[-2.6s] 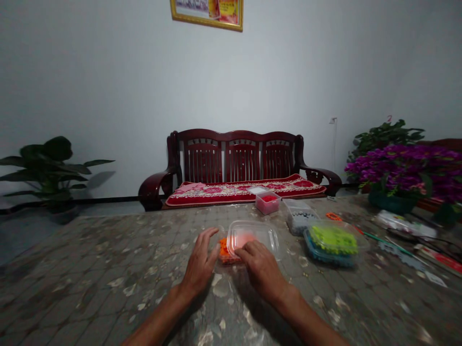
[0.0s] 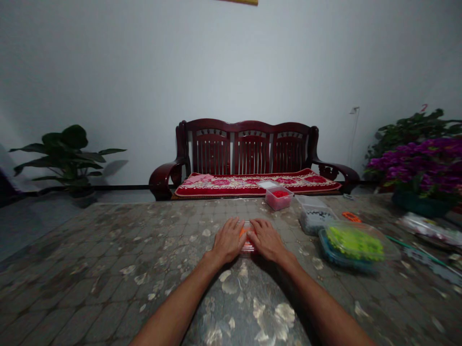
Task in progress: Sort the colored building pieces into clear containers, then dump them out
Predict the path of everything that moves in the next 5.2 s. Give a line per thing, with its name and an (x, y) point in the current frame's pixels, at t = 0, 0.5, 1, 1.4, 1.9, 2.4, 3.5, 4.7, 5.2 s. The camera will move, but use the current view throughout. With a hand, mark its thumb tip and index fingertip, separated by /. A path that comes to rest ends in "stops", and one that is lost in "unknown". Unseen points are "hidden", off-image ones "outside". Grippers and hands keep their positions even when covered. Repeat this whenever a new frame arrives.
clear container of orange pieces: (247, 241) (248, 244) (249, 242) (252, 245) (251, 250) (294, 281) (445, 323) (420, 316) (420, 316)
clear plastic lid: (247, 234) (248, 236) (249, 235) (252, 237) (251, 241) (292, 272) (443, 312) (423, 307) (423, 307)
hinged box of gray pieces: (318, 217) (318, 217) (318, 217) (318, 217) (318, 217) (318, 217) (318, 217) (313, 219) (283, 230)
left hand: (245, 233)/(244, 223) (239, 229)/(240, 221) (242, 231)/(241, 222) (241, 229)/(241, 220) (236, 233)/(233, 238) (243, 250)/(244, 248) (260, 263)/(263, 259) (260, 259)/(260, 255) (234, 238)/(232, 233)
right hand: (250, 231)/(248, 222) (258, 227)/(253, 220) (255, 229)/(253, 222) (263, 218)/(254, 216) unknown

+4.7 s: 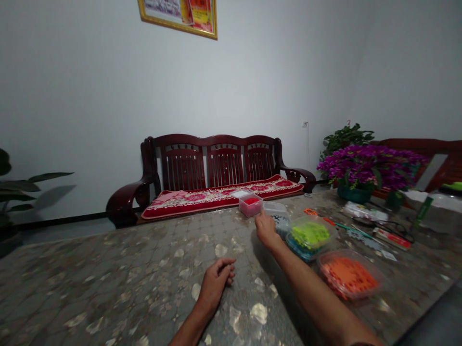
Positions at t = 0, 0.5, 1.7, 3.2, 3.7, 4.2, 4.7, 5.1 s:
hinged box of gray pieces: (278, 219) (253, 234) (230, 254) (228, 250) (224, 249) (260, 227) (279, 222) (279, 222)
hinged box of red pieces: (250, 206) (250, 206) (250, 206) (250, 206) (250, 206) (250, 206) (249, 203) (242, 218)
left hand: (233, 267)/(234, 263) (207, 251)/(206, 248) (201, 225)/(215, 227) (229, 265)/(232, 240) (233, 261)/(223, 230) (207, 267)/(207, 247) (205, 267)/(209, 252) (201, 257)/(202, 247)
right hand: (262, 221)/(257, 221) (235, 243)/(226, 241) (248, 220)/(233, 224) (235, 242)/(226, 234) (226, 259)/(219, 235) (263, 231)/(259, 221) (248, 212)/(246, 204) (231, 225)/(225, 222)

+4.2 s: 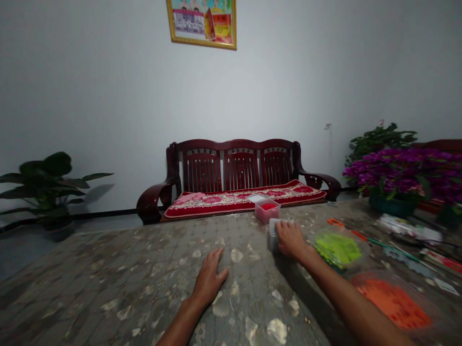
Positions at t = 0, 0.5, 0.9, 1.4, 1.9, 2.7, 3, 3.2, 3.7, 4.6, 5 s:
hinged box of gray pieces: (278, 235) (300, 229) stops
hinged box of red pieces: (267, 210) (266, 208) (258, 223) (236, 249) (234, 249) (235, 245) (234, 243) (239, 243) (259, 221) (276, 216) (276, 216)
bunch of green building pieces: (338, 249) (338, 249) (338, 249) (338, 249) (338, 249) (338, 249) (338, 249) (338, 249) (338, 249) (338, 249) (348, 248)
left hand: (223, 270)/(223, 250) (222, 270)/(225, 255) (218, 259)/(219, 249) (225, 262)/(219, 241) (210, 249)/(210, 238) (228, 251)/(235, 234) (230, 251)/(234, 231) (229, 252)/(233, 232) (253, 227)/(252, 215) (262, 237)/(262, 224) (249, 272)/(254, 263)
right hand: (282, 239)/(277, 228) (265, 218)/(262, 209) (248, 230)/(241, 226) (254, 211)/(249, 216) (236, 235)/(235, 231) (233, 253)/(230, 232) (236, 258)/(234, 231) (254, 252)/(254, 231) (272, 261)/(262, 257) (284, 248)/(275, 236) (310, 242)/(310, 226)

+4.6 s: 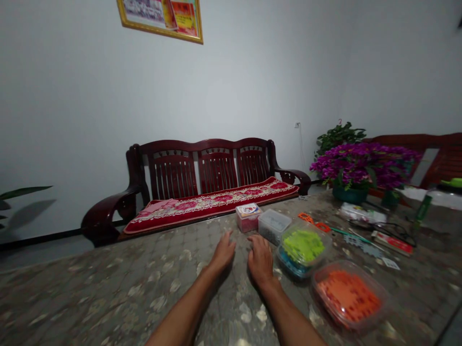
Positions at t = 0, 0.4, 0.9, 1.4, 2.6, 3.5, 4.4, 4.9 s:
clear plastic container: (303, 249) (311, 247) (307, 245) (198, 286) (200, 277) (203, 278) (203, 285) (206, 276)
clear plastic lid: (305, 240) (311, 239) (307, 236) (198, 275) (200, 266) (202, 267) (203, 276) (209, 265)
bunch of green building pieces: (303, 244) (312, 244) (308, 241) (197, 281) (199, 271) (201, 273) (200, 280) (204, 272)
left hand: (233, 243)/(234, 229) (216, 288)/(223, 275) (194, 294)/(201, 282) (175, 294)/(186, 275) (202, 287)/(208, 269) (201, 290)/(199, 260) (194, 304)/(208, 286) (199, 253)/(196, 247)
right hand: (255, 252)/(246, 240) (279, 243)/(278, 225) (284, 243)/(276, 232) (189, 326)/(181, 316) (209, 290)/(198, 283) (211, 280)/(203, 272) (218, 270)/(209, 263) (219, 270)/(217, 256)

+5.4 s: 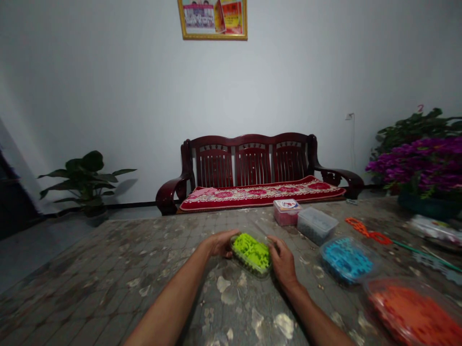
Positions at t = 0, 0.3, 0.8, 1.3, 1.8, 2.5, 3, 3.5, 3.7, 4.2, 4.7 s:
clear plastic container: (243, 245) (240, 240) (221, 233) (225, 235) (208, 234) (225, 240) (250, 247) (253, 253) (258, 252) (270, 251) (286, 248)
clear plastic lid: (258, 237) (262, 229) (264, 231) (263, 233) (263, 232) (274, 220) (254, 239) (255, 244) (260, 243) (271, 242) (286, 239)
bunch of green building pieces: (244, 242) (242, 236) (222, 230) (236, 251) (237, 269) stops
right hand: (270, 244)/(266, 239) (274, 241)/(271, 237) (272, 243)/(269, 239) (271, 245)/(267, 241) (272, 244)/(268, 241) (287, 234)/(285, 235) (272, 258)/(269, 252) (270, 266)/(265, 253) (270, 264)/(265, 246) (275, 259)/(269, 238) (284, 255)/(277, 237)

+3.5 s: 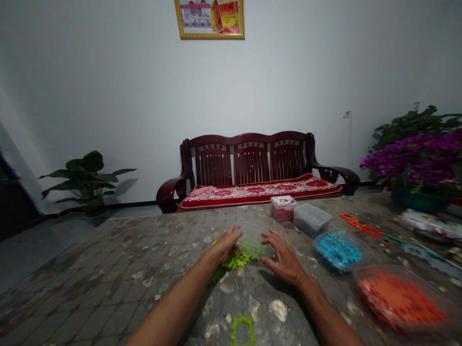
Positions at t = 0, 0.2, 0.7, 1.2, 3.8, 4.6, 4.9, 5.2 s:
clear plastic container: (250, 246) (255, 245) (266, 244) (281, 241) (267, 231) stops
clear plastic lid: (252, 237) (256, 237) (268, 236) (282, 233) (267, 224) stops
clear container of blue pieces: (339, 251) (339, 251) (339, 251) (339, 251) (343, 250) (290, 255) (278, 258) (271, 259)
right hand: (266, 258)/(262, 247) (266, 256)/(262, 240) (271, 251)/(266, 232) (280, 248)/(273, 231) (318, 245)/(311, 234) (267, 258)/(258, 247) (292, 238)/(287, 234) (298, 247)/(294, 250)

